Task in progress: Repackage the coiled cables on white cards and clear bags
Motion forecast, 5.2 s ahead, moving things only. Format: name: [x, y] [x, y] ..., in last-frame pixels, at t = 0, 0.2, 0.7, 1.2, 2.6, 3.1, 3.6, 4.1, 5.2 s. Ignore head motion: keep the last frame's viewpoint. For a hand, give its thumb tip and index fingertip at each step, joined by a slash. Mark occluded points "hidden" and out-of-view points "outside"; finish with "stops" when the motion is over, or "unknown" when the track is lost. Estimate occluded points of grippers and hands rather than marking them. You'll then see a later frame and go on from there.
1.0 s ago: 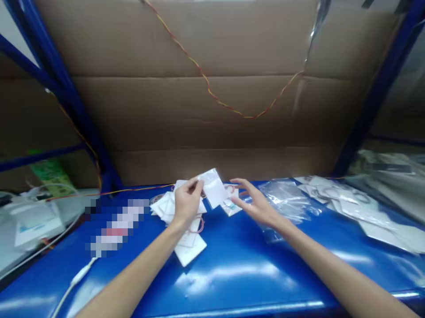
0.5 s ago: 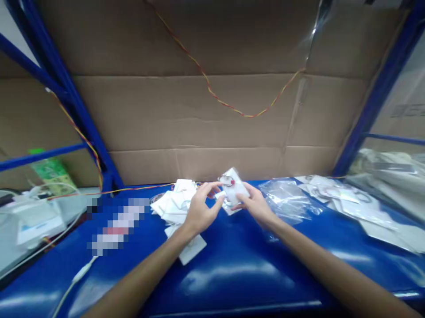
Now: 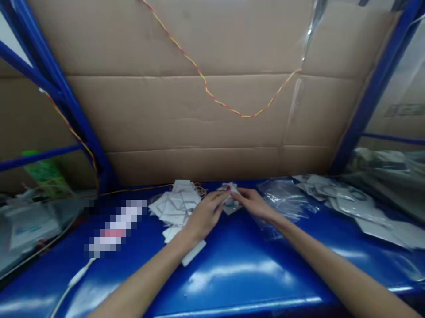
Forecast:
white card for grey cable: hidden hidden hidden hidden hidden hidden hidden [201, 181] [202, 211]
clear plastic bag: hidden [259, 213] [259, 213] [260, 207] [251, 207] [252, 207] [253, 208] [249, 207] [243, 212]
coiled grey cable: hidden hidden hidden hidden hidden hidden hidden [206, 177] [200, 189]
white card with red coiled cable: [192, 250] [192, 250] [192, 250] [192, 250] [192, 250] [192, 250] [192, 246] [193, 241] [193, 241]
left hand: [224, 204]/[234, 193] [219, 205]/[232, 198] [222, 216]/[229, 214] [223, 212]/[230, 209] [198, 209]/[194, 209] [208, 208]/[208, 201] unknown
right hand: [229, 194]/[226, 195] [241, 182]/[237, 192] [244, 202]/[243, 200] [252, 185]/[249, 185] [246, 182]/[247, 186] [247, 180]/[248, 186] [247, 182]/[248, 186] [246, 183]/[246, 186] [239, 198]/[230, 187]

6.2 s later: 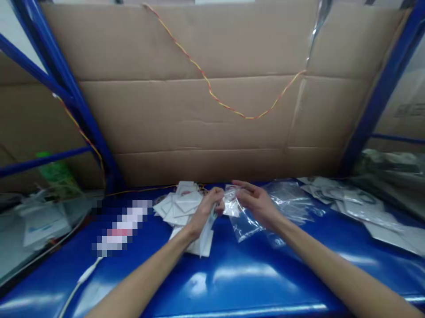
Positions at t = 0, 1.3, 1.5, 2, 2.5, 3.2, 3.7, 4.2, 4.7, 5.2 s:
white card for grey cable: [208, 228] [225, 220] [232, 217] [240, 188] [241, 181] [235, 193] [229, 195] [232, 201] [227, 217] [227, 216]
clear plastic bag: [243, 217] [218, 192] [209, 185] [229, 222] [229, 219] [227, 223] [227, 225] [227, 229] [226, 220] [227, 219]
coiled grey cable: [216, 207] [226, 210] [239, 202] [249, 174] [255, 171] [248, 183] [244, 181] [248, 178] [241, 191] [239, 192]
left hand: [224, 192]/[226, 200] [216, 187]/[219, 193] [205, 181]/[209, 188] [226, 196]/[225, 205] [235, 200]/[233, 208] [235, 201]/[231, 211] [232, 198]/[233, 201] [238, 205]/[237, 209] [234, 199]/[232, 206] [232, 198]/[231, 206]
right hand: [236, 194]/[232, 183] [222, 214]/[218, 213] [230, 208]/[229, 207] [247, 185]/[249, 181] [249, 180]/[250, 179] [243, 186]/[250, 195] [245, 181]/[243, 194] [247, 179]/[242, 183] [242, 191]/[233, 192] [238, 195]/[231, 198]

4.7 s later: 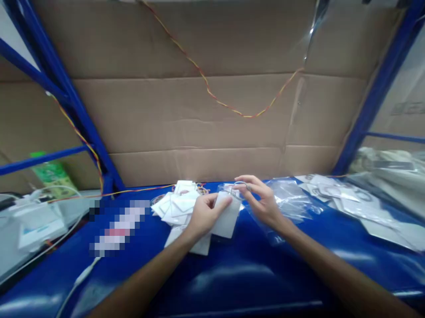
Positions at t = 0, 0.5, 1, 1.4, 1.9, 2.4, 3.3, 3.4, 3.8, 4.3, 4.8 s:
coiled grey cable: [240, 189] [238, 190] [238, 188] [248, 179] [248, 179] [240, 184] [233, 192] [229, 194] [229, 195] hidden hidden
left hand: [232, 198]/[231, 205] [231, 197]/[230, 204] [231, 196]/[231, 204] [228, 193]/[229, 197] [223, 191]/[225, 194] [226, 195]/[227, 197] [233, 199]/[231, 204] [233, 200]/[231, 204] [233, 199]/[231, 204] [233, 202]/[234, 199] [235, 204]/[234, 197]
right hand: [240, 190]/[232, 190] [237, 193]/[229, 196] [238, 188]/[229, 194] [247, 177]/[239, 186] [246, 177]/[241, 189] [242, 182]/[236, 192] [235, 193]/[230, 186] [235, 194]/[231, 183] [236, 194]/[235, 190] [235, 194]/[238, 189] [234, 194]/[232, 205]

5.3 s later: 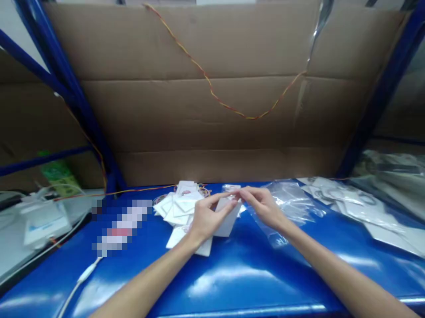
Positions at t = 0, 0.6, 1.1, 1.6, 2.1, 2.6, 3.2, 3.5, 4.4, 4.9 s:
white card for grey cable: [226, 217] [225, 220] [229, 218] [233, 217] [236, 218] [237, 217] [235, 213] [238, 206] [236, 203] [254, 176]
clear plastic bag: [226, 216] [225, 218] [230, 216] [233, 215] [236, 217] [237, 215] [235, 212] [238, 206] [236, 203] [254, 176]
left hand: [236, 202]/[235, 194] [231, 197]/[231, 194] [229, 194]/[229, 193] [230, 197]/[234, 199] [228, 197]/[232, 195] [228, 197]/[230, 194] [228, 199]/[233, 199] [228, 203]/[226, 182] [228, 192]/[230, 192] [211, 182]/[214, 180]
right hand: [240, 192]/[231, 197] [243, 188]/[234, 185] [234, 196]/[233, 185] [235, 196]/[231, 194] [236, 196]/[233, 195] [238, 196]/[234, 192] [234, 199]/[232, 197] [237, 195]/[235, 192] [241, 190]/[235, 192] [261, 171]/[257, 174]

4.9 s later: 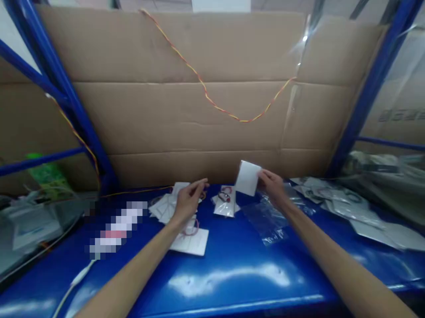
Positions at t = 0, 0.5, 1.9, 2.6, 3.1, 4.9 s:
white card for grey cable: [248, 178] [237, 191] [228, 215] [228, 213] [223, 215] [227, 211]
clear plastic bag: [248, 178] [237, 191] [228, 215] [228, 212] [223, 214] [227, 211]
left hand: [206, 184]/[209, 181] [213, 197]/[219, 193] [222, 205]/[226, 203] [221, 201]/[220, 201] unknown
right hand: [254, 173]/[251, 175] [244, 180]/[241, 183] [227, 198]/[226, 200] [230, 194]/[232, 199] [229, 193]/[235, 201] unknown

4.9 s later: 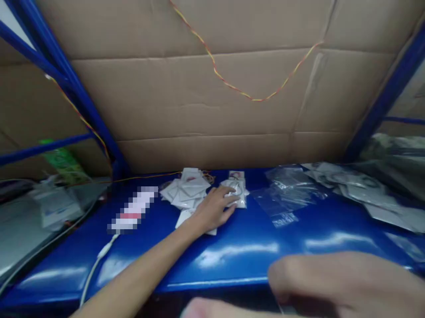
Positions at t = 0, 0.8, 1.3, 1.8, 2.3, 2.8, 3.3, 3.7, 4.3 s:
clear plastic bag: [276, 208] [276, 208] [276, 208] [272, 205] [275, 200] [279, 197] [275, 201] [289, 204] [289, 204]
plain white card: hidden hidden hidden hidden hidden [195, 186] [201, 184] [214, 181] [233, 188]
clear bag with coiled cable: hidden hidden hidden hidden hidden hidden [208, 195] [213, 196] [212, 186]
left hand: [230, 206]/[238, 201] [227, 203]/[234, 202] [219, 195]/[221, 198] [207, 188]/[208, 186] [205, 193]/[199, 186] [195, 183]/[196, 180] [196, 175]/[196, 177] [206, 176]/[209, 174] [204, 176]/[206, 178]

